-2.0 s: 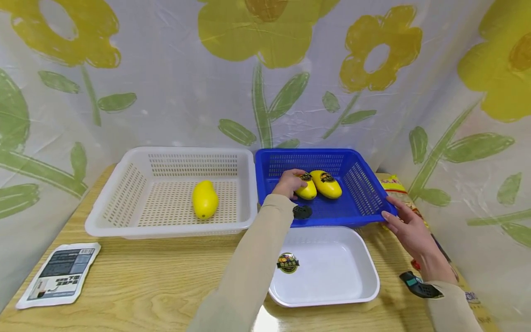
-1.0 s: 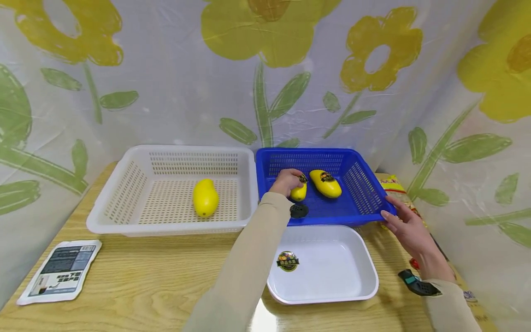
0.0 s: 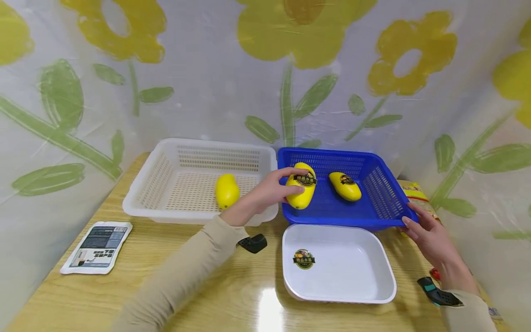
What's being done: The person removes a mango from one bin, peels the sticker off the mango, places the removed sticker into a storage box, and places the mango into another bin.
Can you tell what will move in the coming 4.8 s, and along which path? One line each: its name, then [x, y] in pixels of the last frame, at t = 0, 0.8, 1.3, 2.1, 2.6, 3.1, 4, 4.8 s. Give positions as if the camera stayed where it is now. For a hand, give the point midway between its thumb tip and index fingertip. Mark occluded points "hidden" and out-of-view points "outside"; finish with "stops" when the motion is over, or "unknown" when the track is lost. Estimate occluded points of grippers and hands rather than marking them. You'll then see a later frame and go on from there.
yellow mango: [300, 186] [259, 231] [240, 260] [232, 260] [230, 259] [231, 259] [235, 264] [232, 265]
round black and gold sticker: [304, 179] [263, 224] [244, 253] [236, 255] [234, 253] [235, 253] [238, 255] [236, 258]
left hand: [300, 181] [255, 226] [238, 255] [231, 256] stops
right hand: [398, 209] [398, 208] [398, 209] [398, 209] [397, 209] [398, 208] [293, 224] [243, 249]

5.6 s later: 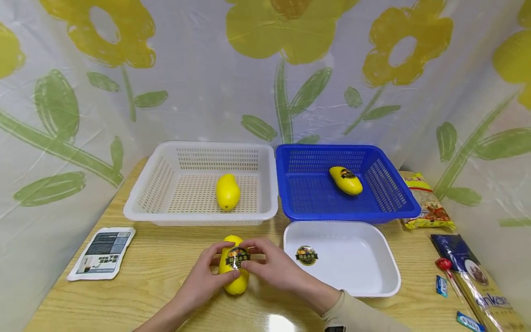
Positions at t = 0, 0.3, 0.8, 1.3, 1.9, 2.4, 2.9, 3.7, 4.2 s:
round black and gold sticker: [238, 258] [237, 258] [236, 258] [238, 256] [237, 255] [246, 241] [295, 235] [332, 243] [332, 251]
right hand: [235, 252] [234, 251] [233, 251] [236, 251] [233, 251] [240, 237] [287, 231] [322, 238] [322, 248]

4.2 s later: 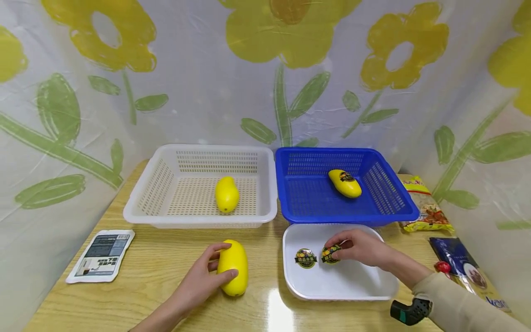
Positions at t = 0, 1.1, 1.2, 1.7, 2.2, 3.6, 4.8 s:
left hand: [230, 255] [229, 256] [230, 256] [229, 256] [229, 257] [229, 256] [150, 207]
right hand: [321, 250] [318, 255] [319, 255] [320, 256] [321, 257] [327, 241] [230, 257]

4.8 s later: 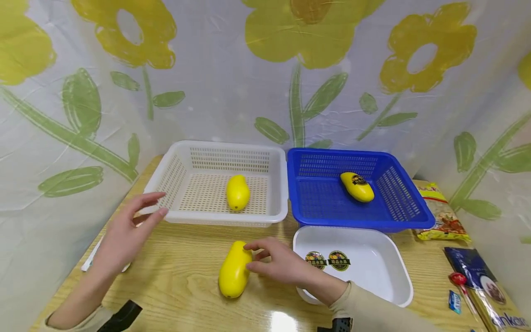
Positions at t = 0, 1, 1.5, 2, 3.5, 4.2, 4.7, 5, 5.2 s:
yellow mango: [235, 269] [234, 267] [235, 268] [237, 268] [256, 187] [246, 191] stops
left hand: [164, 202] [147, 197] [148, 196] stops
right hand: [240, 255] [226, 256] [224, 261] [224, 262] [244, 182] [237, 183] [236, 183] [236, 183] [238, 177]

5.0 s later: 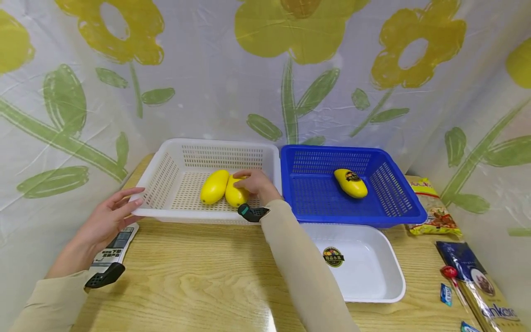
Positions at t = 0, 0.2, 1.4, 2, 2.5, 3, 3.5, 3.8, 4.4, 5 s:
left hand: [142, 195] [142, 195] [140, 195] [141, 196] [135, 187] [131, 170] [147, 163] [153, 164] [174, 167] [238, 175]
right hand: [229, 182] [231, 175] [335, 216] [407, 212] [407, 207] stops

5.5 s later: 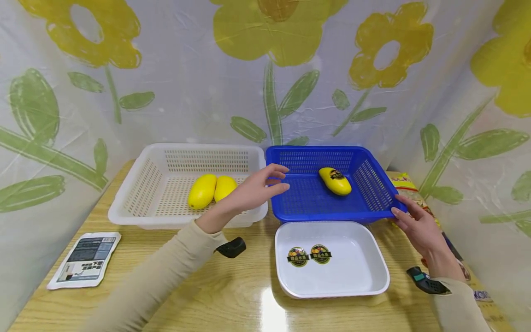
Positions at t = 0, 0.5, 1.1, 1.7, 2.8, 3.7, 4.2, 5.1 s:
left hand: [282, 179] [305, 172] [312, 169] [321, 170] [330, 175] [333, 176] stops

